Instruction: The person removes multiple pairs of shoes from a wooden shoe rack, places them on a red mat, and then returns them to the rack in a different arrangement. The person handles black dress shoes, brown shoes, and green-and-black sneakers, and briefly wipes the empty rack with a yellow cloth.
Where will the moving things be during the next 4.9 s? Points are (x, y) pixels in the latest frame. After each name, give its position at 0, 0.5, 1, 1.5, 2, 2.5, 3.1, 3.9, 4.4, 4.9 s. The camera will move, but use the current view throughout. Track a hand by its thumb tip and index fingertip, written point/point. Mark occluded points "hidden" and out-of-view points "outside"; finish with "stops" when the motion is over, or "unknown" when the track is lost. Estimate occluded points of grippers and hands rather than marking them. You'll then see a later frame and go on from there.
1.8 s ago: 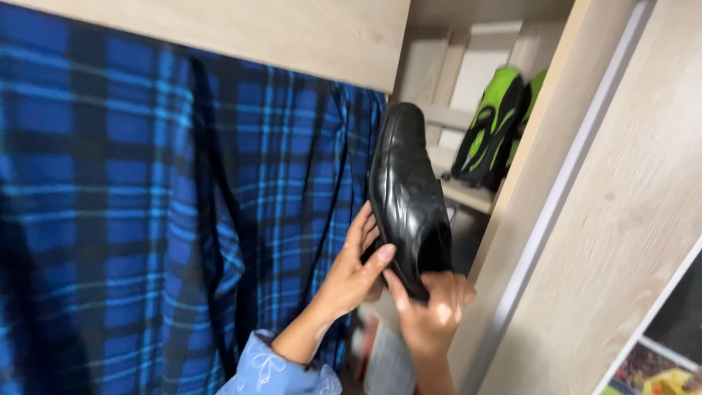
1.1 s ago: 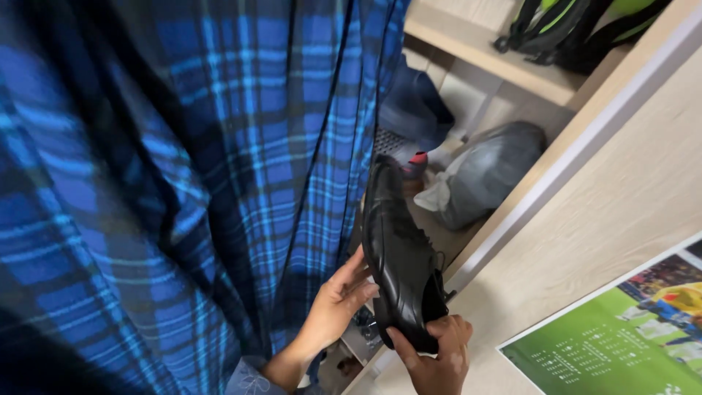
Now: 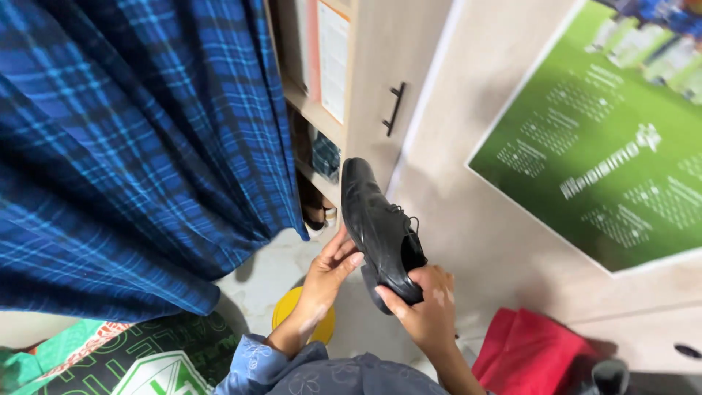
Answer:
black leather dress shoe: (380, 233) (427, 367) outside outside outside outside outside hidden hidden hidden
left hand: (358, 260)/(348, 223) (378, 352)/(370, 304) outside outside outside/(591, 370) outside/(562, 374) outside/(421, 394) (356, 327)/(334, 286) (330, 228)/(313, 189) (304, 134)/(282, 88)
right hand: (381, 290)/(407, 284) outside outside outside outside outside outside (357, 336)/(349, 313) (329, 232)/(321, 207) (300, 134)/(291, 104)

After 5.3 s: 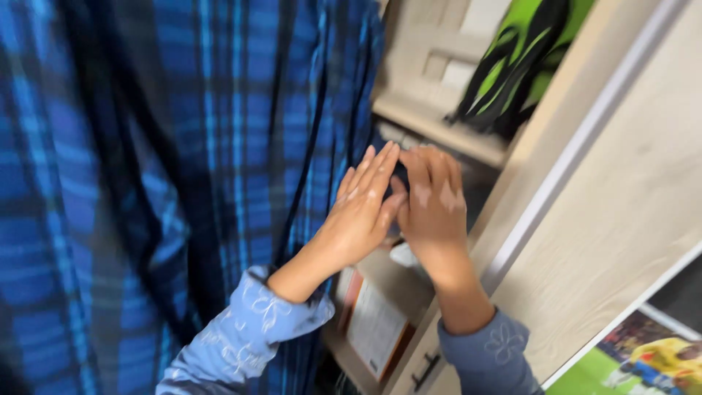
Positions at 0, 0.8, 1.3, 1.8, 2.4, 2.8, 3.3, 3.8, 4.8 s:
green-and-black water shoe: (508, 66) (468, 39) (476, 39) (478, 40) (481, 56) (487, 59) (469, 48) (401, 78) (453, 381)
left hand: (398, 199)/(393, 147) (403, 107)/(401, 54) (410, 106)/(409, 54) (420, 111)/(412, 57) (423, 114)/(412, 62) (426, 122)/(415, 71) (434, 123)/(424, 76) (408, 146)/(394, 88) (420, 392)/(397, 321)
right hand: (398, 180)/(404, 154) (423, 83)/(438, 65) (443, 62)/(456, 53) (458, 64)/(470, 51) (472, 66)/(475, 66) (479, 72)/(481, 73) (463, 50)/(464, 50) (431, 99)/(423, 93) outside

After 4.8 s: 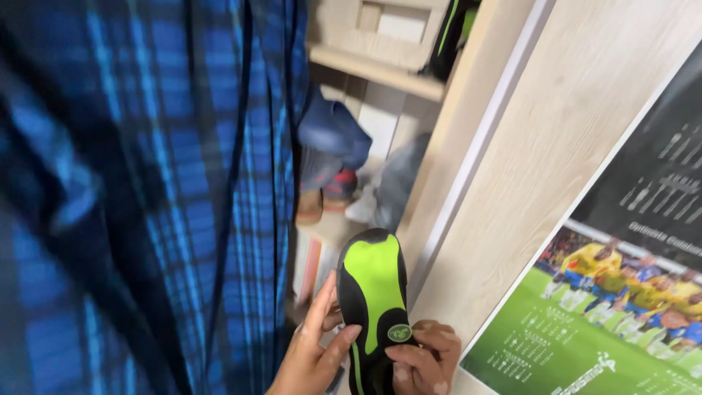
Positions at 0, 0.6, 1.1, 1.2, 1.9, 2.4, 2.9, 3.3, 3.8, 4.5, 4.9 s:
green-and-black water shoe: (375, 313) outside outside outside outside outside outside outside outside outside outside
left hand: (357, 333)/(333, 274) outside outside outside outside outside outside outside outside outside outside
right hand: (394, 352)/(393, 346) outside outside outside outside outside outside outside outside outside outside

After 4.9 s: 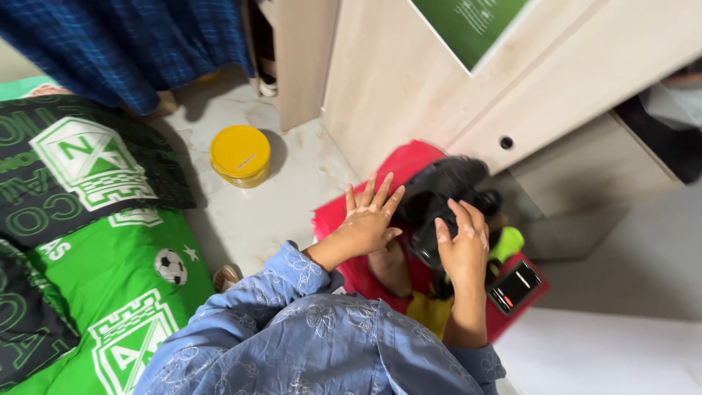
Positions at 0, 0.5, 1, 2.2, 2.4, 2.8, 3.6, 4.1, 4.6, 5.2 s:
left hand: (397, 237)/(401, 187) (282, 185)/(279, 137) (220, 113)/(210, 67) outside outside outside outside outside outside outside
right hand: (439, 221)/(451, 201) (286, 165)/(293, 140) (217, 92)/(220, 67) outside outside outside outside outside outside outside

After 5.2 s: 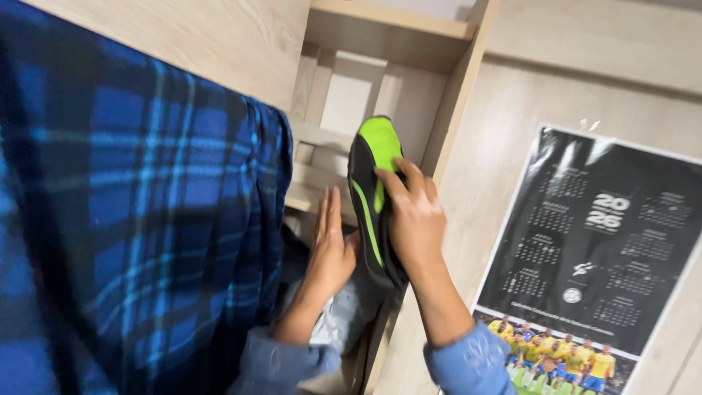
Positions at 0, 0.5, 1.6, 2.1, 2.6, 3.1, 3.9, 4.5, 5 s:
green-and-black water shoe: (377, 203) (378, 343) outside outside outside outside outside outside outside
left hand: (359, 233)/(332, 189) (341, 326)/(348, 306) outside outside outside outside outside outside outside
right hand: (400, 195)/(381, 170) (399, 346)/(386, 319) outside outside outside outside outside outside outside

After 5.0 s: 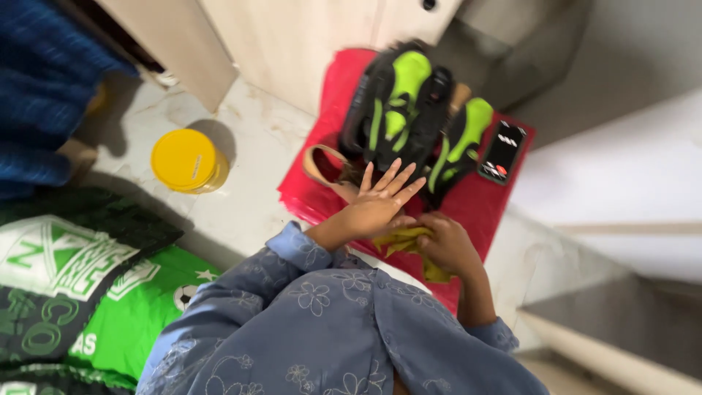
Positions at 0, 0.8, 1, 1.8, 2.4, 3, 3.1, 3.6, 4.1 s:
yellow cloth: (415, 244) (112, 240) (70, 231) outside outside outside outside outside outside
left hand: (412, 222)/(421, 179) (122, 243)/(105, 191) (69, 229)/(61, 182) outside outside outside outside outside outside
right hand: (423, 240)/(417, 223) (152, 216)/(142, 198) (114, 209)/(104, 190) (45, 10)/outside (21, 5)/outside outside outside outside outside

